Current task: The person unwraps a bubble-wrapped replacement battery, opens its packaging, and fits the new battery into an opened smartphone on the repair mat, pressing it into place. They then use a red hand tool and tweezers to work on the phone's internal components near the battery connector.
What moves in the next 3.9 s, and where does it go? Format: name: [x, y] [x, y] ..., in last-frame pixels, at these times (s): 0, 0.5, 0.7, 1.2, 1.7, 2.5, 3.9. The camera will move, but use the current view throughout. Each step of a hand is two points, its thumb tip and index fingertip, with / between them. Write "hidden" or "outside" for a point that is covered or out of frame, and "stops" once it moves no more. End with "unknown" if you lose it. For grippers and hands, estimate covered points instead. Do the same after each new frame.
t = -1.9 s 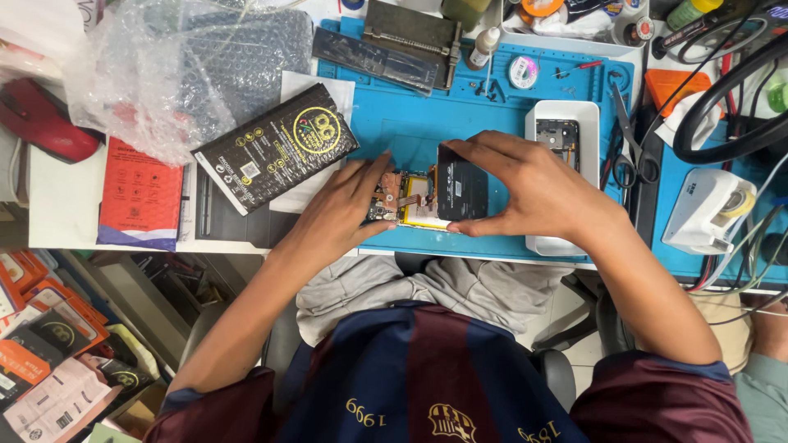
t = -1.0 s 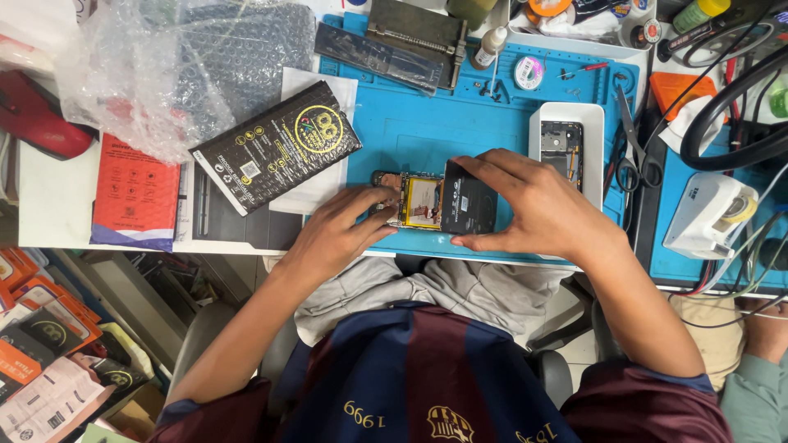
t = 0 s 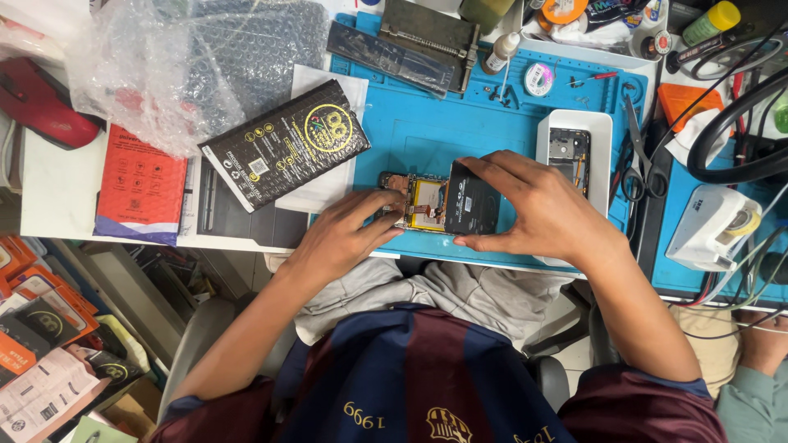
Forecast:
black replacement phone screen: [473, 199] [482, 206] [494, 213] [497, 211] [465, 202] [496, 223] [499, 218]
left hand: [398, 237]/[396, 220] [398, 237]/[401, 222] [399, 237]/[401, 221] [402, 237]/[398, 216] [408, 219]/[407, 193] [401, 237]/[399, 221] [396, 230]/[405, 215]
right hand: [461, 243]/[462, 162] [470, 245]/[472, 166] [481, 252]/[482, 173] [481, 250]/[485, 163] [458, 243]/[448, 149] [489, 258]/[475, 178] [491, 252]/[479, 172]

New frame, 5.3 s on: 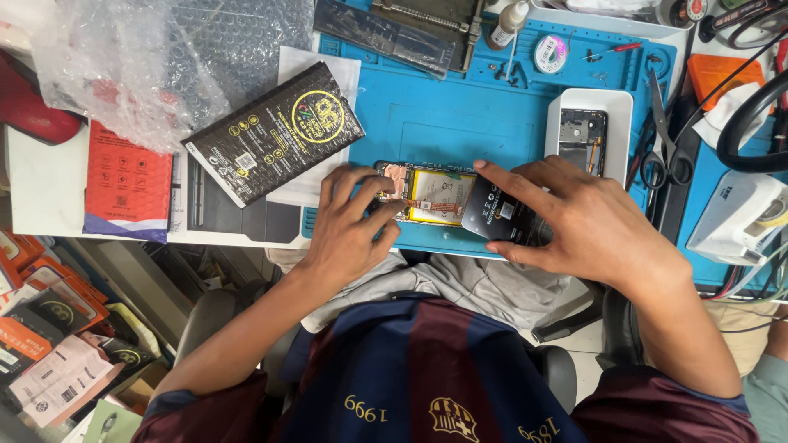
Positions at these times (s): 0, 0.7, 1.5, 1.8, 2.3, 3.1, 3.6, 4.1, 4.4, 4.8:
left hand: [393, 221]/[401, 206] [388, 226]/[401, 206] [395, 222]/[399, 203] [398, 228]/[401, 202] [406, 223]/[396, 214] [398, 223]/[393, 208] [396, 221]/[405, 206] [402, 233]/[401, 208] [400, 225]/[399, 209] [404, 194]/[408, 167]

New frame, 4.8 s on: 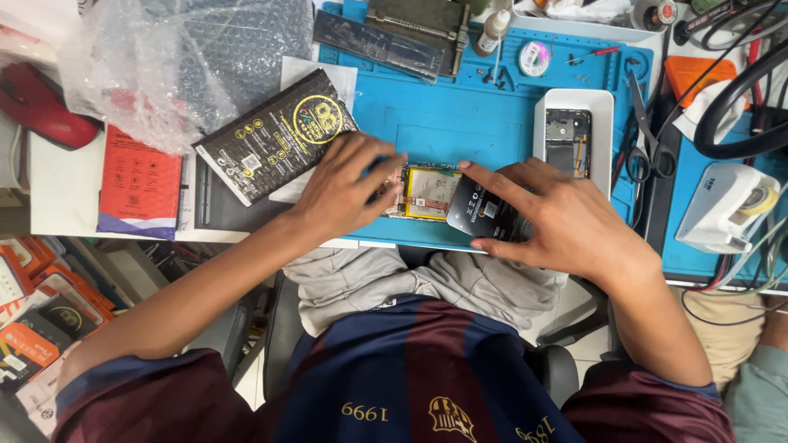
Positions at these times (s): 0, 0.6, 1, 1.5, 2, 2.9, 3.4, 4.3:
left hand: [398, 191]/[401, 165] [397, 193]/[400, 179] [397, 197]/[398, 179] [403, 205]/[393, 181] [378, 186]/[396, 179] [396, 208]/[394, 185] [385, 202]/[394, 184] [393, 212]/[392, 177]
right hand: [476, 247]/[465, 160] [483, 238]/[490, 156] [485, 239]/[492, 158] [482, 241]/[488, 158] [486, 238]/[491, 157] [483, 239]/[491, 162] [484, 238]/[489, 159] [480, 240]/[483, 159]

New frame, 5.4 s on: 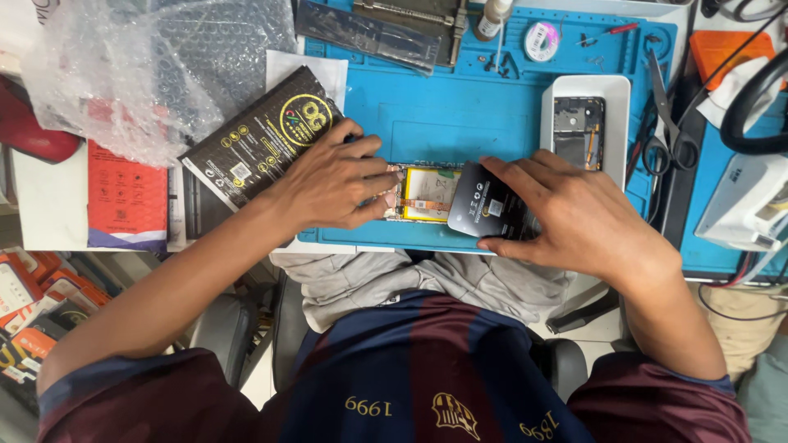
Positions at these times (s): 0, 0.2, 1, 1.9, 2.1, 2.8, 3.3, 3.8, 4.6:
black replacement phone screen: [489, 204] [491, 204] [488, 204] [490, 209] [491, 208] [485, 199] [438, 193] [435, 197] [466, 197]
opened smartphone with yellow-edged battery: [428, 193] [429, 190] [429, 191] [430, 192] [430, 191] [429, 190] [396, 187] hidden hidden
left hand: [391, 199]/[390, 179] [393, 193]/[384, 182] [398, 205]/[392, 177] [393, 204]/[393, 182] [396, 202]/[392, 180] [402, 189]/[389, 184] [410, 244]/[404, 132] [416, 222]/[435, 129] [433, 229]/[466, 144]
right hand: [487, 244]/[489, 154] [487, 245]/[492, 155] [486, 244]/[488, 155] [486, 250]/[490, 161] [485, 249]/[491, 160] [491, 238]/[492, 152] [447, 227]/[439, 155] [438, 231]/[436, 151] [638, 298]/[643, 296]

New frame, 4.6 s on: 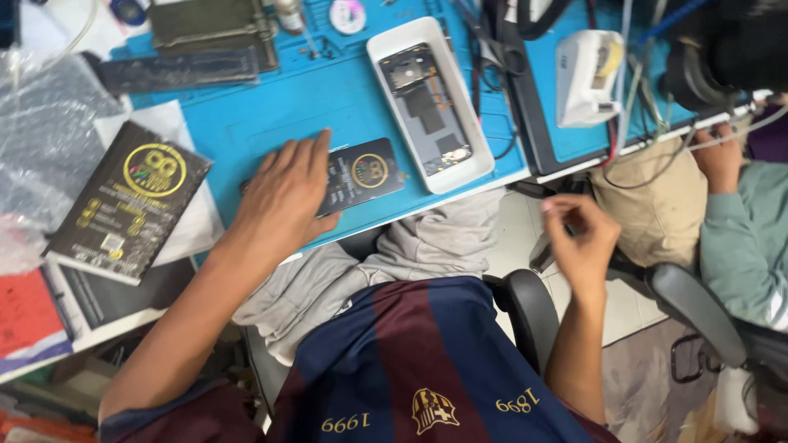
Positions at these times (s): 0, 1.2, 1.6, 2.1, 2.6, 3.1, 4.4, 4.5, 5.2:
black replacement phone screen: [347, 177] [329, 165] [322, 157] [313, 160] [303, 162] [306, 159] stops
opened smartphone with yellow-edged battery: hidden [332, 192] [332, 192] [332, 192] [332, 192] [342, 194] stops
white tray holding phone back cover: [428, 106] [428, 106] [428, 106] [428, 106] [428, 106] [428, 106] [407, 42] [403, 40] [400, 44]
white charging cable: hidden [561, 177] [550, 188] [553, 188] [542, 190] [561, 183] [565, 185] [563, 187] [557, 186]
left hand: [334, 218]/[321, 130] [323, 214]/[282, 111] [316, 207]/[265, 104] [312, 209]/[253, 110] [309, 212]/[236, 125] [317, 212]/[238, 125] [319, 215]/[238, 126] [319, 216]/[240, 129] [319, 214]/[239, 120]
right hand: [546, 204]/[550, 200] [503, 216]/[497, 213] [488, 244]/[482, 240] [496, 259]/[508, 233] [457, 260]/[449, 251] [411, 176]/[386, 156] [434, 140]/[418, 127] [422, 137]/[423, 108] [409, 166]/[390, 157]

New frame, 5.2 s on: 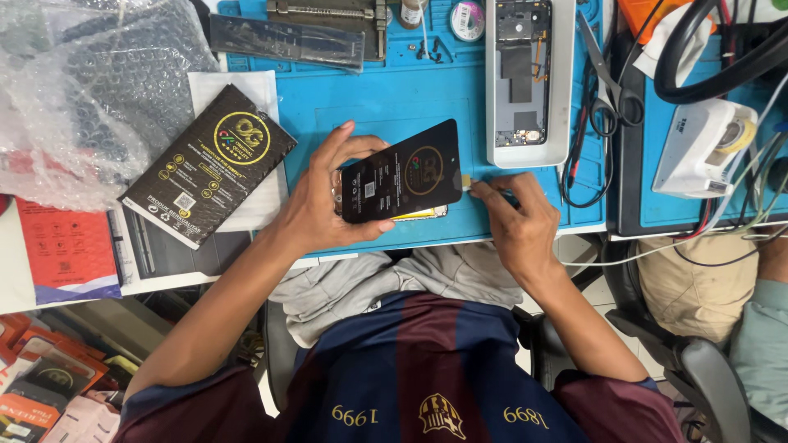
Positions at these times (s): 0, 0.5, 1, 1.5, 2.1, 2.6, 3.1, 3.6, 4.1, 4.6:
black replacement phone screen: [401, 174] [398, 164] [405, 165] [411, 173] [444, 198] [426, 191] [425, 190] [408, 195] stops
opened smartphone with yellow-edged battery: [415, 214] [410, 208] [414, 209] [417, 214] [385, 170] [385, 170] [355, 195] [342, 196] stops
left hand: [392, 227]/[345, 119] [390, 219]/[341, 109] [396, 219]/[354, 111] [400, 224]/[362, 117] [424, 245]/[407, 142] [386, 207]/[374, 135] [333, 228]/[347, 210] stops
right hand: [489, 195]/[475, 183] [480, 194]/[472, 179] [478, 198]/[466, 183] [485, 209]/[482, 199] [463, 251]/[487, 195] [447, 229]/[459, 177] [447, 224]/[456, 176] [433, 229]/[434, 181] [428, 226]/[427, 165] [429, 228]/[423, 155]

